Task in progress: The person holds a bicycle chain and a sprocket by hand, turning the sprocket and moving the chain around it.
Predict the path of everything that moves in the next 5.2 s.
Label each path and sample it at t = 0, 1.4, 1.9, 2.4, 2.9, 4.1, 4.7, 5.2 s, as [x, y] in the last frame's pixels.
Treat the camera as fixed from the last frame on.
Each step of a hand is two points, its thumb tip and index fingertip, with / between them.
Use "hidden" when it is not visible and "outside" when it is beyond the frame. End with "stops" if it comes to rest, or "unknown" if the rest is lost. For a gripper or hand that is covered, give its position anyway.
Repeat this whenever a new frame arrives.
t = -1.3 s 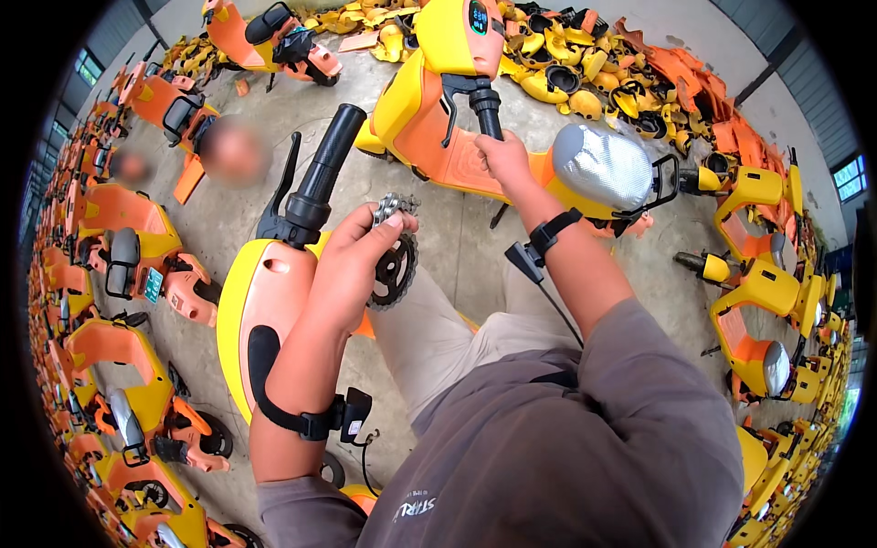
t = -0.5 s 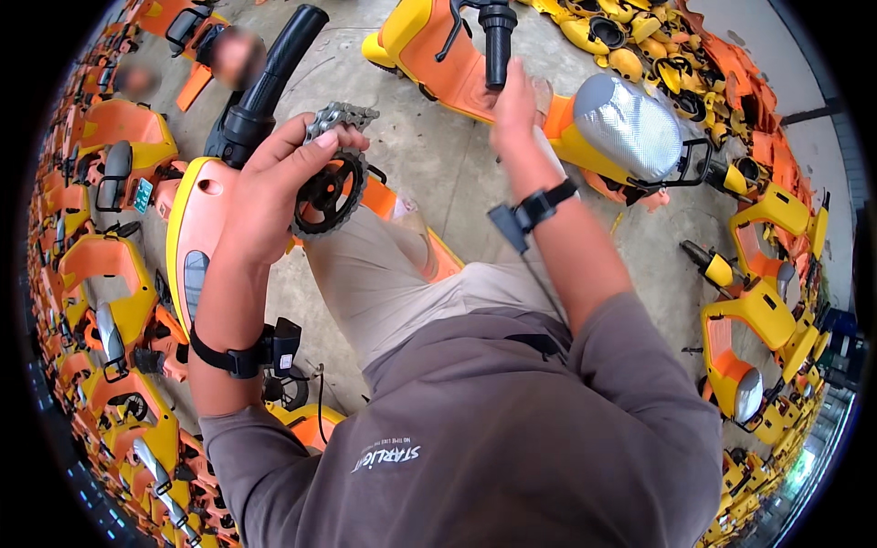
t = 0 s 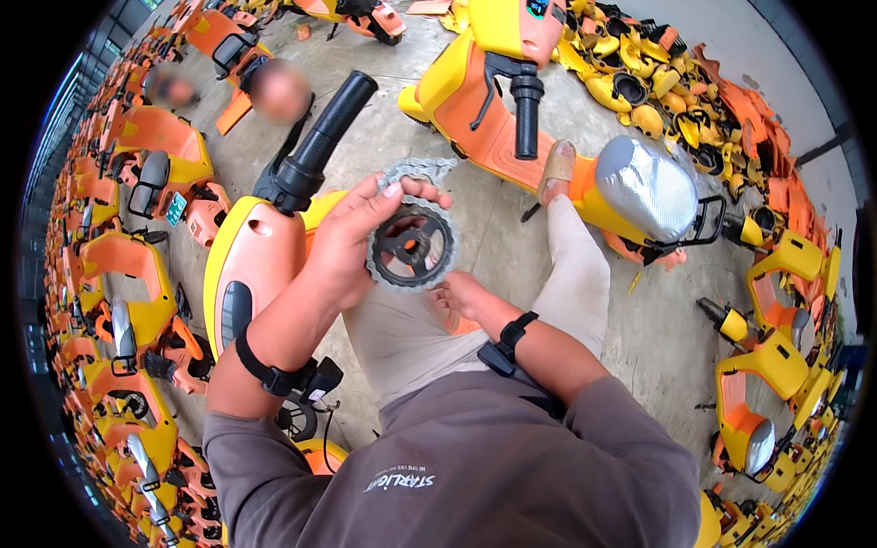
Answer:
black sprocket with silver bicycle chain: [411, 238] [434, 253] [437, 249] [439, 246] [427, 257] [421, 238] [404, 252] [399, 260]
left hand: [399, 186]/[419, 192] [428, 208]/[447, 211] [432, 204]/[447, 209] [438, 210]/[446, 211] [417, 220]/[426, 221] [417, 194]/[428, 194] [401, 211]/[416, 211] [400, 219]/[414, 220]
right hand: [434, 269]/[431, 280] [480, 296]/[474, 300] [508, 287]/[498, 296] [517, 271]/[503, 276] [522, 275]/[504, 275] [539, 252]/[543, 246] [516, 255]/[511, 257] [528, 227]/[524, 228]

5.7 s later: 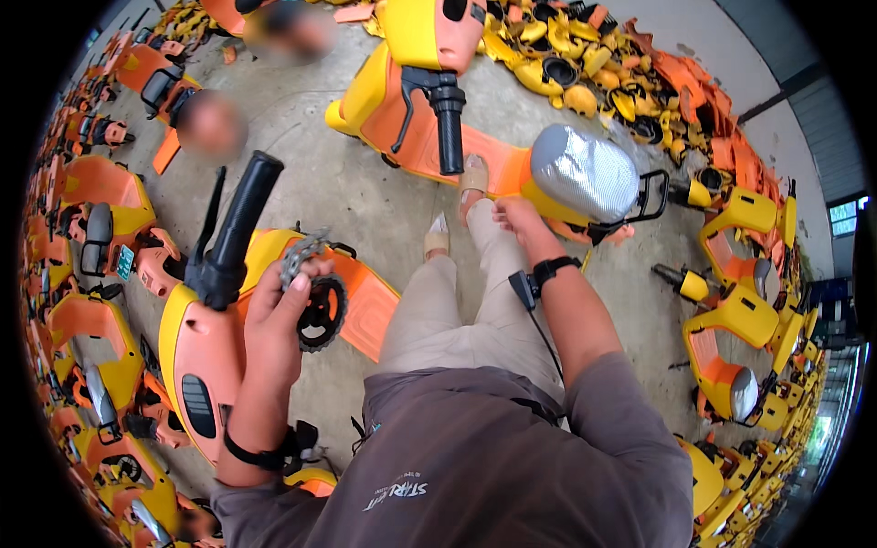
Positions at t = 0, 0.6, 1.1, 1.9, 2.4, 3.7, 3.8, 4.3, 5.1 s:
black sprocket with silver bicycle chain: [319, 303] [321, 319] [301, 299] [298, 292] [302, 284] [303, 283] [303, 282] [297, 292] [295, 297]
left hand: [302, 276]/[313, 270] [300, 294]/[309, 300] [283, 304]/[295, 309] [287, 305]/[300, 303] [282, 298]/[296, 298] [287, 293]/[299, 295] [289, 292]/[301, 294] [285, 309]/[297, 304] [283, 313]/[293, 312]
right hand: [498, 204]/[494, 207] [452, 201]/[455, 198] [420, 199]/[423, 194] [428, 190]/[429, 190] [431, 177]/[435, 178] [433, 212]/[425, 214] [428, 215]/[420, 217] [420, 205]/[415, 203] [426, 215]/[423, 208]

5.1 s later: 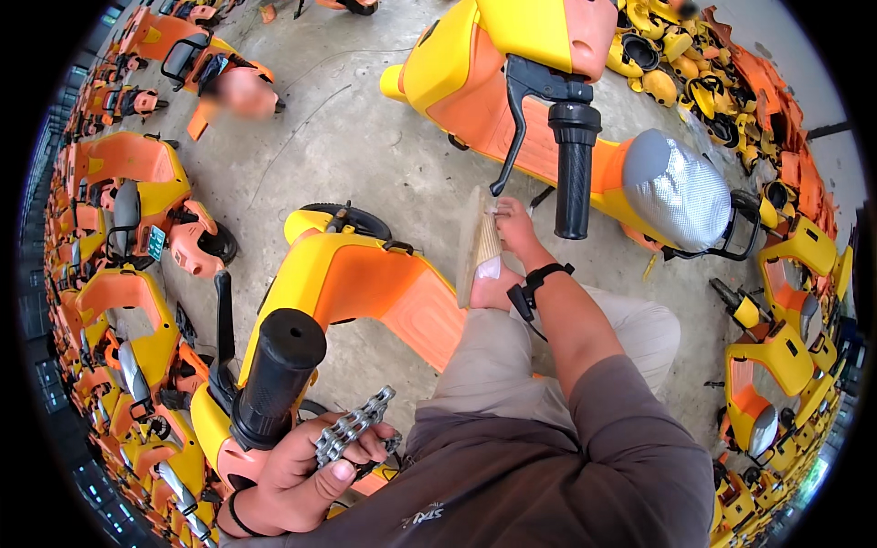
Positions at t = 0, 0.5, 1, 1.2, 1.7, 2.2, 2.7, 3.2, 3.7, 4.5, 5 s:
black sprocket with silver bicycle chain: [360, 438] [362, 435] [362, 441] [357, 435] [365, 448] [428, 450] [450, 290] [444, 289] [434, 217] [394, 236] [411, 244]
left hand: [350, 468]/[361, 458] [352, 463]/[362, 456] [346, 469]/[353, 456] [344, 454]/[346, 445] [342, 453]/[341, 441] [421, 425]/[431, 414] [451, 317]/[437, 309] [423, 310]/[409, 300] [438, 225]/[414, 214] [382, 251]/[364, 246] [394, 262]/[380, 256]
right hand: [497, 217]/[494, 208] [490, 220]/[483, 221] [483, 226]/[478, 213] [459, 215]/[467, 217] [492, 269]/[489, 248] [486, 276]/[477, 264] [537, 280]/[530, 279] [585, 266]/[579, 258] [640, 259]/[640, 250] [649, 223]/[651, 222] [641, 211]/[643, 209]

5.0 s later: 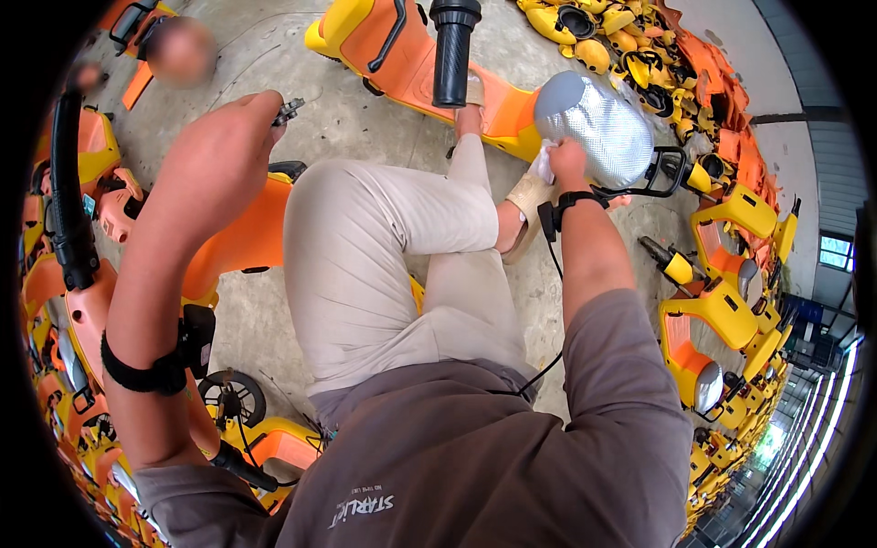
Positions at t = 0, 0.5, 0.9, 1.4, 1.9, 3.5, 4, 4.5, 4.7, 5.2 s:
black sprocket with silver bicycle chain: [286, 114] [293, 128] [301, 134] [300, 141] [307, 147] [316, 153] [319, 157] [331, 160] [339, 163] [341, 130]
left hand: [270, 130]/[258, 125] [275, 145]/[263, 140] [287, 146]/[276, 139] [283, 156]/[273, 146] [288, 162]/[280, 151] [296, 174]/[286, 166] [301, 178]/[289, 170] [298, 184]/[299, 175] [310, 185]/[309, 176] [322, 150]/[316, 143]
right hand: [555, 146]/[558, 145] [543, 182]/[540, 178] [542, 185]/[545, 189] [539, 186]/[542, 191] [540, 189]/[545, 191] [539, 177]/[541, 182] [546, 191]/[548, 196] [542, 198]/[555, 197] [551, 180]/[549, 183] [551, 221]/[545, 219]

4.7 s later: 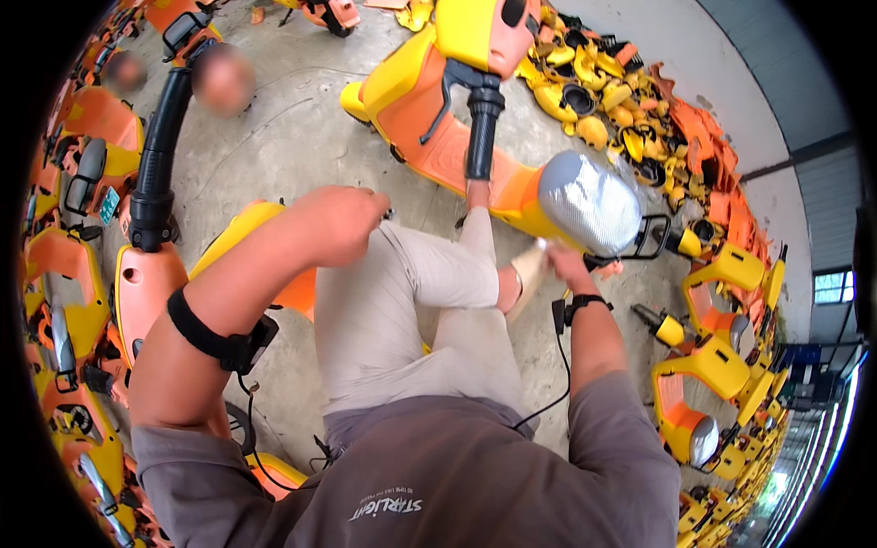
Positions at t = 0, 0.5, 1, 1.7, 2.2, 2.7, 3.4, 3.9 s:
black sprocket with silver bicycle chain: [386, 214] [393, 187] [386, 183] [406, 202] [367, 326] [339, 337] [349, 364] [354, 366]
left hand: [361, 228]/[360, 220] [377, 200]/[372, 194] [363, 200]/[361, 192] [387, 220]/[381, 211] [370, 281]/[384, 288] [326, 285]/[339, 290] [336, 300]/[360, 306] [318, 290]/[365, 316]
right hand: [550, 248]/[547, 251] [548, 284]/[543, 283] [528, 295]/[525, 295] [362, 296]/[359, 303] [380, 291]/[379, 298] [381, 300]/[369, 307] [424, 338]/[342, 351] [395, 352]/[335, 335]

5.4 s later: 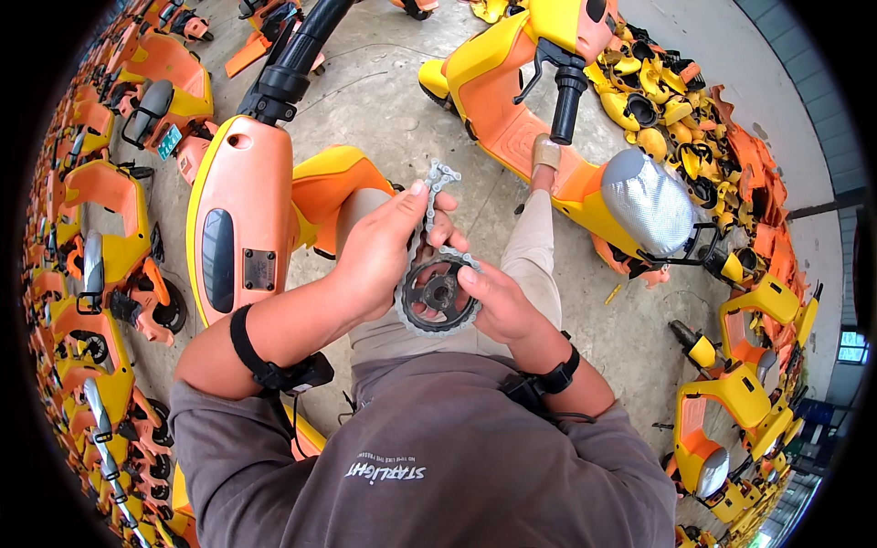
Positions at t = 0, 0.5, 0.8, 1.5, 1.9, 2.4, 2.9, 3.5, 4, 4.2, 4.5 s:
black sprocket with silver bicycle chain: [437, 284] [437, 272] [431, 254] [429, 265] [426, 267] [415, 260] [422, 257] [409, 246] [416, 259] [409, 237] [419, 249]
left hand: [417, 184]/[448, 210] [411, 181]/[450, 201] [418, 191]/[453, 193] [438, 213]/[471, 228] [422, 195]/[471, 204] [402, 179]/[453, 185] [415, 183]/[452, 189] [426, 194]/[446, 191] [429, 205]/[441, 203] [417, 182]/[427, 185] [427, 197]/[434, 195]
right hand: [464, 271]/[425, 271] [466, 251]/[430, 240] [470, 241]/[435, 230] [456, 191]/[446, 180] [439, 185]/[430, 173] [435, 161]/[416, 163] [467, 219]/[433, 229] [413, 272]/[433, 197] [399, 260]/[410, 205] [396, 246]/[404, 213] [409, 250]/[408, 242]

